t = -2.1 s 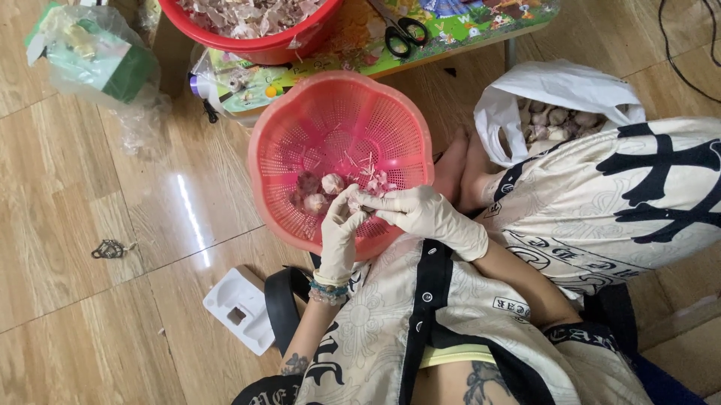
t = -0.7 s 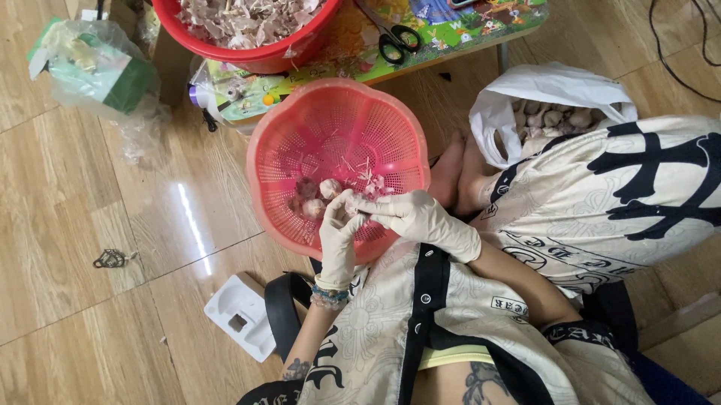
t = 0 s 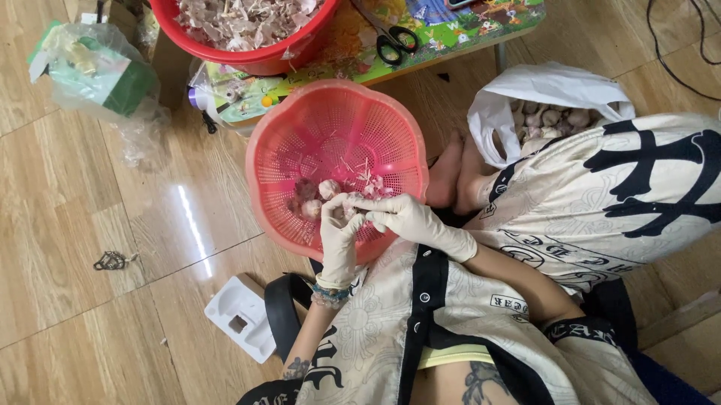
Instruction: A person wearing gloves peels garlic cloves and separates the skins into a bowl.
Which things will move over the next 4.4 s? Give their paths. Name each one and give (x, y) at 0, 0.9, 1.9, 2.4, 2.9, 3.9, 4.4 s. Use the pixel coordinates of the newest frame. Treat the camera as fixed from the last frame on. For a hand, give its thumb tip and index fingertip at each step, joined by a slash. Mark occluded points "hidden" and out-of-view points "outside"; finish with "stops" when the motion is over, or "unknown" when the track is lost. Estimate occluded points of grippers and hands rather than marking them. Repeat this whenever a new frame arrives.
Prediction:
small knife: (371, 213) (370, 216) (376, 210) (374, 211) (377, 212) (379, 193) (386, 181)
right hand: (372, 215)/(357, 204) (369, 217)/(358, 200) (376, 217)/(362, 194) (373, 220)/(364, 204) (374, 218)/(362, 206) (381, 197)/(371, 180) (389, 185)/(379, 168)

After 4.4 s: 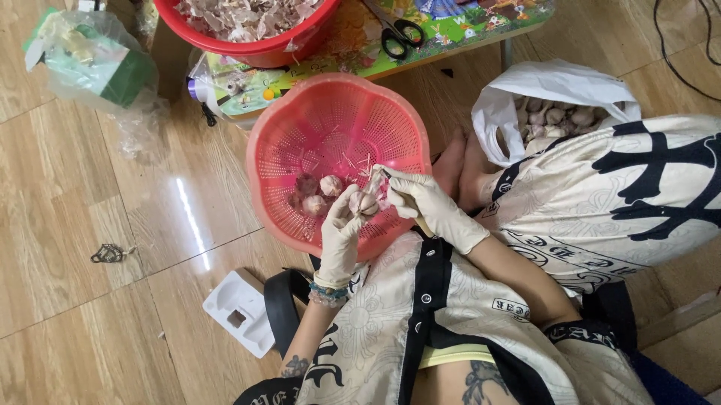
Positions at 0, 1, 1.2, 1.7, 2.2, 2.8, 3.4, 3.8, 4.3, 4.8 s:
garlic bulb: (363, 204) (349, 197) (351, 196) (361, 199) (360, 202) (353, 204) stops
small knife: (389, 177) (383, 190) (379, 199) (381, 197) (379, 198) (381, 188) (378, 198) (379, 205) stops
left hand: (364, 215)/(352, 185) (339, 204)/(334, 178) (346, 206)/(338, 179) (359, 210)/(349, 177) (365, 210)/(353, 182) (337, 204)/(347, 178) (367, 215)/(344, 181) (368, 212)/(340, 176) (365, 214)/(339, 179) (370, 217)/(348, 182)
right hand: (392, 181)/(382, 164) (381, 201)/(368, 170) (378, 209)/(364, 174) (378, 204)/(366, 184) (377, 205)/(365, 189) (380, 193)/(371, 176) (376, 204)/(362, 179) (372, 212)/(356, 186) (371, 215)/(355, 190) (372, 218)/(357, 204)

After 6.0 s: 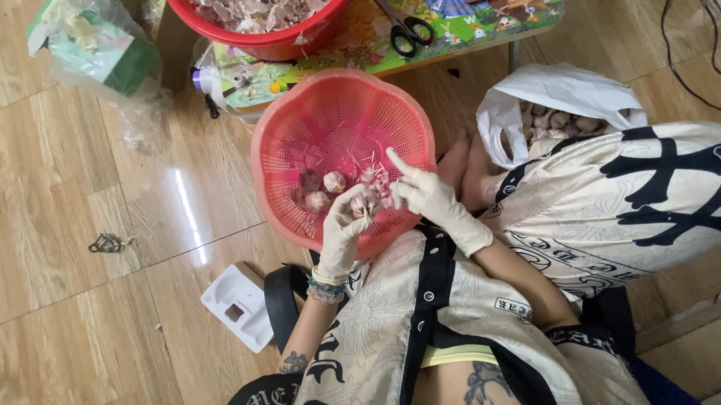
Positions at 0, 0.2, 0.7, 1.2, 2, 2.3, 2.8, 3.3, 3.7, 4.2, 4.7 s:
garlic bulb: (364, 202) (360, 202) (368, 205) (367, 199) (345, 200) (337, 205) (346, 207) (347, 205) (346, 196) (356, 198) (357, 204)
small knife: (400, 183) (395, 202) (394, 196) (392, 183) (396, 172) (399, 166) (394, 184) stops
left hand: (376, 218)/(361, 178) (370, 214)/(353, 179) (379, 221)/(362, 181) (365, 212)/(357, 177) (323, 200)/(351, 182) (316, 197)/(338, 204) (323, 203)/(337, 212) (336, 212)/(345, 191) (341, 210)/(341, 181) (345, 210)/(349, 176) (346, 214)/(355, 189)
right hand: (398, 185)/(387, 152) (386, 208)/(371, 167) (386, 202)/(374, 182) (390, 190)/(380, 171) (395, 178)/(389, 161) (401, 174)/(396, 153) (392, 190)/(382, 172) (393, 193)/(384, 170) (389, 195)/(382, 177) stops

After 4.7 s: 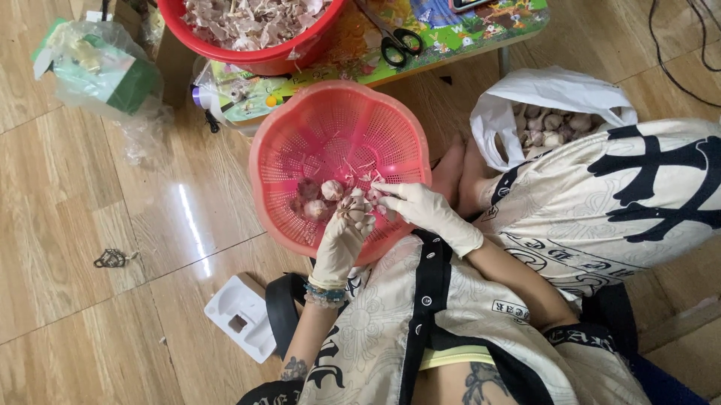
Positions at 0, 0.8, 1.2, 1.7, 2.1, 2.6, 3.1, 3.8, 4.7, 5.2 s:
small knife: (388, 194) (391, 184) (379, 187) (380, 210) (377, 204) (378, 201) (378, 198) (380, 197) (385, 193) (377, 205)
left hand: (343, 219)/(352, 195) (346, 215)/(351, 207) (354, 220)/(354, 189) (353, 222)/(347, 188) (361, 221)/(344, 186) (369, 219)/(348, 188) (366, 215)/(347, 185) (353, 216)/(354, 192) (339, 215)/(349, 197) (344, 216)/(356, 188)
right hand: (384, 201)/(376, 185) (389, 197)/(381, 171) (389, 193)/(372, 175) (376, 215)/(362, 194) (381, 209)/(368, 197) (381, 209)/(365, 195) (383, 202)/(365, 191) (385, 199)/(366, 185) (388, 199)/(368, 174) (385, 206)/(366, 192)

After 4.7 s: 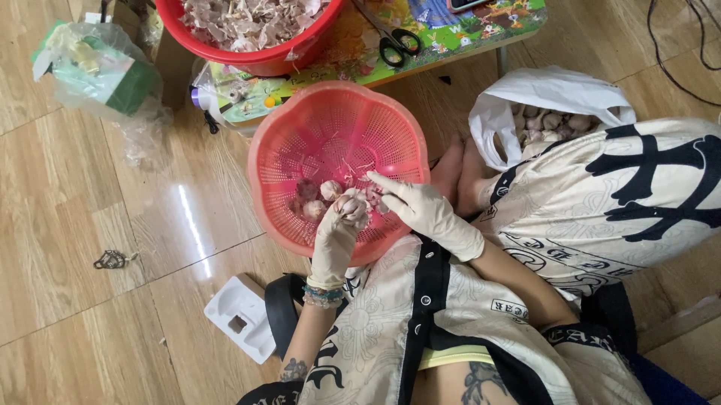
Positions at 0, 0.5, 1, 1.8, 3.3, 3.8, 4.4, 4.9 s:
garlic bulb: (353, 208) (359, 210) (360, 209) (370, 209) (354, 208) (356, 208) (363, 209) (351, 204)
small knife: (384, 192) (376, 205) (376, 202) (380, 194) (373, 203) (375, 200) (381, 190) (381, 196)
left hand: (338, 215)/(348, 197) (343, 216)/(355, 188) (343, 214)/(357, 186) (359, 220)/(366, 191) (368, 223)/(345, 197) (370, 221)/(348, 197) (373, 223)/(355, 191) (361, 215)/(341, 186)
right hand: (387, 198)/(367, 173) (384, 206)/(365, 192) (384, 203)/(367, 192) (385, 198)/(369, 182) (379, 208)/(358, 191) (383, 203)/(362, 191) (388, 194)/(371, 180) (383, 207)/(363, 178)

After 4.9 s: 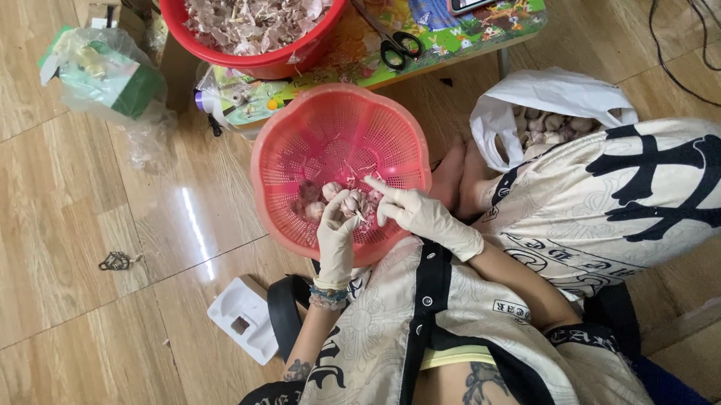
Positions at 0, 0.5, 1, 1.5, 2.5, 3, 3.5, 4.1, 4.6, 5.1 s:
right hand: (385, 208)/(365, 179) (383, 210)/(363, 194) (384, 208)/(367, 196) (384, 203)/(368, 192) (391, 195)/(376, 183) (391, 199)/(374, 169) (382, 215)/(360, 188) (380, 213)/(367, 202) stops

